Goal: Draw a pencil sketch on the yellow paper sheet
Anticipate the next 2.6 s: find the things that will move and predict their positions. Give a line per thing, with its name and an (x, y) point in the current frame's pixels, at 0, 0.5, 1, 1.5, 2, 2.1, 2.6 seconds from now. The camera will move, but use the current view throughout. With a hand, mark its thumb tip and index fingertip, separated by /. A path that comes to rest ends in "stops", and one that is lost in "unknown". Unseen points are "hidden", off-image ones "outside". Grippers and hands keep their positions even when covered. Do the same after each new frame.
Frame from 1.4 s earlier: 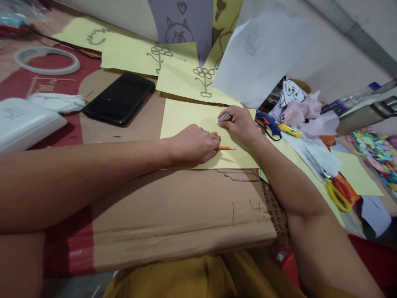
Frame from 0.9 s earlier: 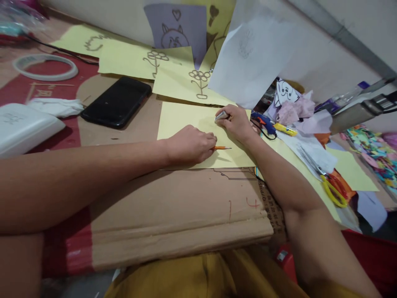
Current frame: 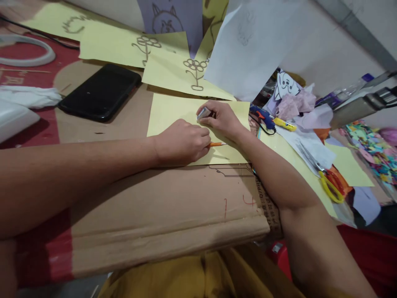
orange pencil: (215, 144) (209, 140) (201, 123) (209, 170) stops
small grey-white eraser: (203, 113) (211, 114) (210, 114) (211, 130) (207, 138) (205, 128) (203, 123)
plain yellow paper sheet: (198, 130) (201, 130) (201, 132) (201, 138) (197, 137) stops
left hand: (206, 144)/(201, 145) (202, 140)/(193, 144) (200, 127)/(188, 136) (203, 166)/(203, 169) stops
right hand: (204, 118)/(201, 115) (209, 122)/(207, 120) (208, 122)/(206, 119) (211, 141)/(207, 134) (208, 147)/(203, 141) (205, 136)/(202, 132) (204, 129)/(203, 125)

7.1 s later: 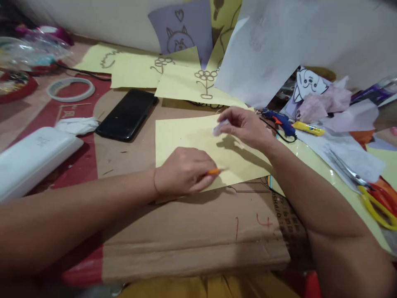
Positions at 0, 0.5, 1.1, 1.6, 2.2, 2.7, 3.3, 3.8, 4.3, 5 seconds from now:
orange pencil: (214, 171) (209, 155) (219, 136) (227, 123) (269, 102) (260, 114) (261, 114) (244, 127) (247, 124) (249, 124)
small grey-white eraser: (221, 127) (228, 113) (267, 116) hidden hidden hidden hidden hidden hidden hidden
plain yellow paper sheet: (208, 151) (213, 156) (213, 156) (213, 156) (213, 156) (219, 153) stops
right hand: (216, 128)/(218, 124) (229, 110)/(233, 108) (272, 114)/(268, 113) (253, 128)/(253, 107) (264, 101)/(247, 95) (246, 109)/(240, 110) (234, 105)/(232, 113) (225, 126)/(229, 131) (231, 117)/(233, 123) (232, 117)/(234, 123)

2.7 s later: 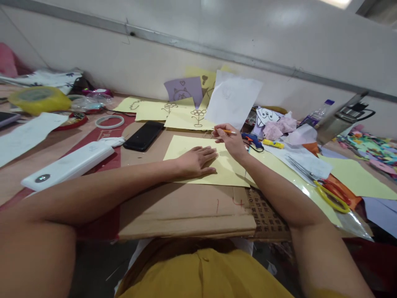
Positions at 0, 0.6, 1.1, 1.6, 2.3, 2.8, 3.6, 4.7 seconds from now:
orange pencil: (226, 131) (227, 131) (221, 141) (223, 139) (224, 139) (223, 140) (218, 141) (219, 142)
left hand: (216, 171)/(218, 156) (216, 169)/(215, 159) (209, 165)/(209, 164) (212, 168)/(208, 154) (215, 170)/(215, 162) (211, 167)/(206, 159) (205, 159)/(204, 161) (204, 158)/(205, 158)
right hand: (216, 128)/(216, 130) (210, 127)/(212, 132) (208, 141)/(212, 144) (212, 135)/(215, 139) (213, 135)/(215, 139) (212, 136)/(215, 140) (209, 141)/(211, 143) (212, 142)/(214, 145)

